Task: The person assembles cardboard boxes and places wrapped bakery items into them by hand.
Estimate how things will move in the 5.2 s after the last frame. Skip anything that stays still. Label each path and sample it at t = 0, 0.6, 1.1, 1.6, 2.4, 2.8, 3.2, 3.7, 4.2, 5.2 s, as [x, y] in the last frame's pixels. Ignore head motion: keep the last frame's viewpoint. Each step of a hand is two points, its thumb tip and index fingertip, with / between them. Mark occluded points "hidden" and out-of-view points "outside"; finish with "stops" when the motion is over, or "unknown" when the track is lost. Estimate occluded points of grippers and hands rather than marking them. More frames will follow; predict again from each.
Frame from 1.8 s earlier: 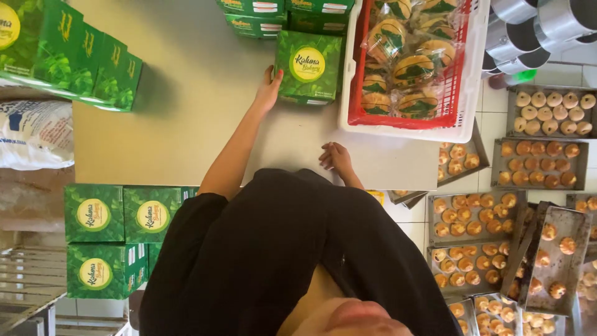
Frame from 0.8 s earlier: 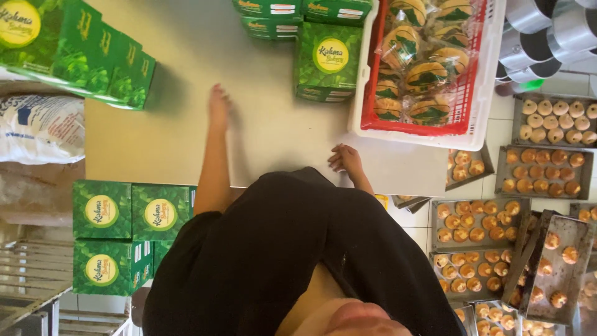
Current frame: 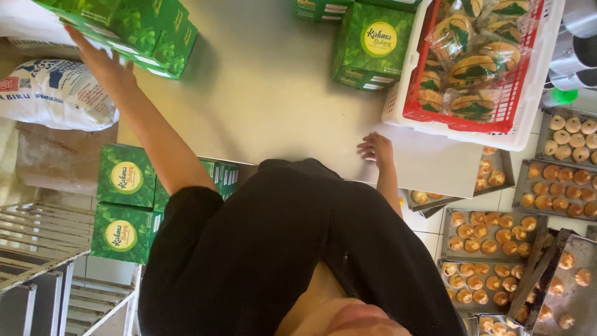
green bakery box: [82, 9] [93, 5] [189, 14] [307, 84] [299, 101] [301, 100] [314, 104] [344, 110] [351, 109] [357, 108]
plastic-wrapped bun with green label: [452, 35] [452, 35] [452, 35] [452, 35] [452, 35] [452, 35] [452, 35] [452, 35] [452, 35] [466, 20]
left hand: [72, 34]/[79, 38] [102, 6]/[77, 21] [172, 46]/[145, 33] [283, 108]/[267, 86] [286, 96]/[274, 76] [295, 99]/[283, 79] [279, 78]/[275, 57] [318, 105]/[317, 67] [325, 108]/[320, 75] [333, 106]/[328, 75]
right hand: [375, 131]/[364, 139] [375, 130]/[366, 134] [351, 126]/[353, 119] [340, 99]/[344, 88] [341, 112]/[347, 98] [318, 128]/[332, 93] [346, 118]/[356, 83] [381, 109]/[386, 73] [478, 33]/[486, 21] [491, 12]/[490, 12]

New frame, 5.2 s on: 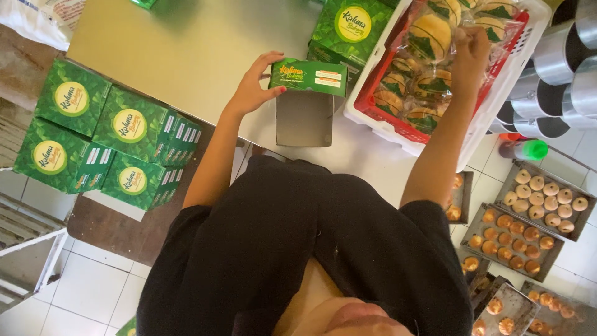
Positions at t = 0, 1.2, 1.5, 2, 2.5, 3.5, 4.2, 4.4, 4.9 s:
green bakery box: [307, 101] [303, 111] [299, 103] [301, 102] [304, 103] [291, 101] [363, 15] [386, 9] [397, 7]
plastic-wrapped bun with green label: [430, 39] [298, 124] hidden hidden hidden hidden hidden hidden hidden
left hand: [284, 93]/[284, 59] [285, 114]/[268, 66] [276, 128]/[271, 89] [268, 120]/[270, 94] [272, 108]/[276, 99] [266, 117]/[263, 113] [319, 41]/[314, 38] [345, 28]/[340, 26] [339, 15]/[340, 17]
right hand: [459, 41]/[459, 40] [311, 119]/[312, 110] [326, 145]/[325, 151] [334, 113]/[336, 110] [339, 118]/[342, 115] [313, 133]/[320, 120] [369, 89]/[388, 69] [373, 98]/[389, 79] [376, 101]/[385, 88]

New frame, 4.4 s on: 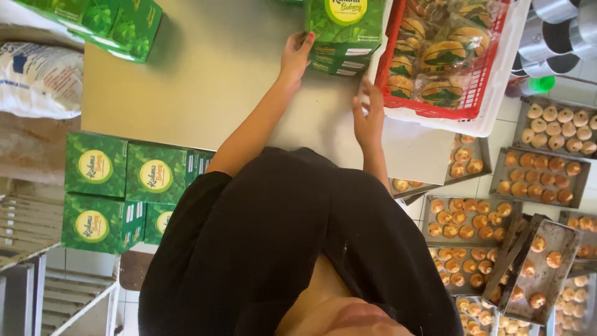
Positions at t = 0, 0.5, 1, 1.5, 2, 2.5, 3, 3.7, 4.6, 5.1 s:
green bakery box: [61, 11] [61, 11] [61, 11] [61, 11] [68, 11] [121, 13] [286, 66] [286, 96] [272, 102] [273, 107]
left hand: [310, 34]/[305, 31] [301, 21]/[302, 21] [121, 47]/[128, 43] [63, 14]/[79, 23] outside/[97, 11] [178, 46]/[181, 35] [278, 104]/[279, 81] [273, 133]/[267, 97] [274, 129]/[260, 94] [276, 130]/[260, 96]
right hand: [355, 99]/[366, 77] [358, 100]/[364, 86] [363, 97]/[369, 82] [369, 98]/[372, 85] [369, 98]/[372, 85] [316, 107]/[325, 88] [303, 110]/[311, 89] [335, 98]/[327, 94] [297, 116]/[314, 96] [296, 119]/[311, 98]

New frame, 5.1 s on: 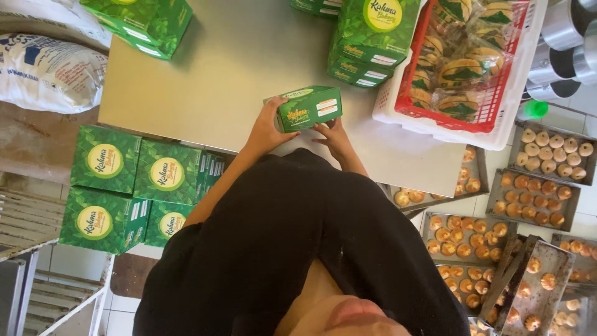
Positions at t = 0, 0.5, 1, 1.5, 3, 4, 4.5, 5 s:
green bakery box: [307, 108] [308, 111] [309, 110] [290, 90] [290, 80] [285, 86] [297, 92] [298, 98]
plastic-wrapped bun with green label: [462, 72] [462, 72] [462, 72] [462, 72] [450, 67] [296, 113] [292, 108] hidden
left hand: [298, 133]/[286, 99] [302, 135]/[289, 102] [301, 130]/[284, 99] [258, 90]/[240, 72] [249, 71]/[238, 59] [254, 68]/[245, 52] [284, 104]/[269, 69] [286, 135]/[284, 112]
right hand: [315, 124]/[329, 106] [317, 126]/[326, 111] [318, 130]/[325, 115] [359, 148]/[351, 141] [467, 68]/[469, 63] [309, 105]/[315, 99] [326, 103]/[333, 92] [330, 116]/[330, 100]

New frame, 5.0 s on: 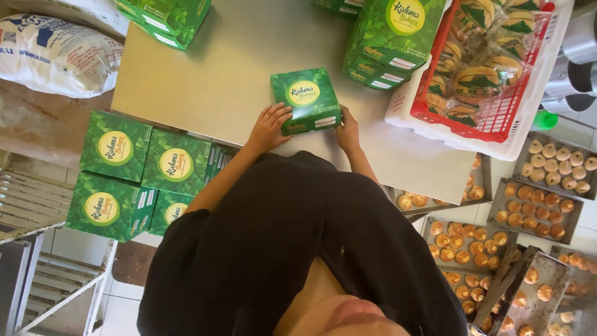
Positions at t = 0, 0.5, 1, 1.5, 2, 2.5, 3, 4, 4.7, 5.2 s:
green bakery box: [305, 99] [308, 101] [308, 103] [305, 92] [310, 69] [328, 37] [326, 47] stops
green bakery box: [159, 12] [159, 12] [159, 12] [159, 12] [159, 12] [159, 12] [159, 12] [152, 2] [128, 11] [134, 55]
left hand: [291, 136]/[290, 113] [292, 136]/[292, 115] [290, 141]/[296, 122] [286, 131]/[286, 107] [289, 105]/[288, 78] [302, 72]/[302, 43] [167, 10]/[133, 15] [138, 14]/[144, 20] [120, 48]/[124, 40] [179, 55]/[184, 41]
right hand: [336, 119]/[337, 103] [342, 123]/[343, 107] [342, 126]/[341, 111] [330, 124]/[331, 110] [334, 126]/[347, 108] [343, 130]/[350, 118] [345, 131]/[349, 121] [340, 138]/[347, 124] [338, 136]/[344, 123] [337, 134]/[341, 124]

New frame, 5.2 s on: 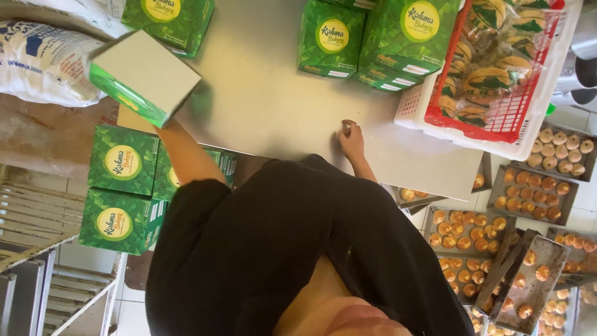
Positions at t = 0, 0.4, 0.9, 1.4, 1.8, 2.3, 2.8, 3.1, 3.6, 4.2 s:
green bakery box: [145, 78] [244, 103] [312, 129] [343, 144] [346, 144] [350, 150] [322, 127] [321, 125] [337, 121] [371, 125]
left hand: [177, 58]/[181, 43] [246, 76]/[251, 61] [304, 100]/[310, 88] [321, 120]/[328, 90] [283, 108]/[299, 93] [280, 104]/[295, 105] [278, 88]/[267, 77] [251, 67]/[240, 46] [261, 85]/[242, 53] [289, 109]/[269, 78]
right hand: [339, 132]/[343, 121] [312, 123]/[310, 110] [336, 124]/[325, 108] [373, 113]/[348, 96] [402, 126]/[375, 101] [402, 149]/[371, 106] [334, 166]/[331, 118] [332, 187]/[318, 154] [484, 85]/[495, 74] [480, 74]/[501, 67]

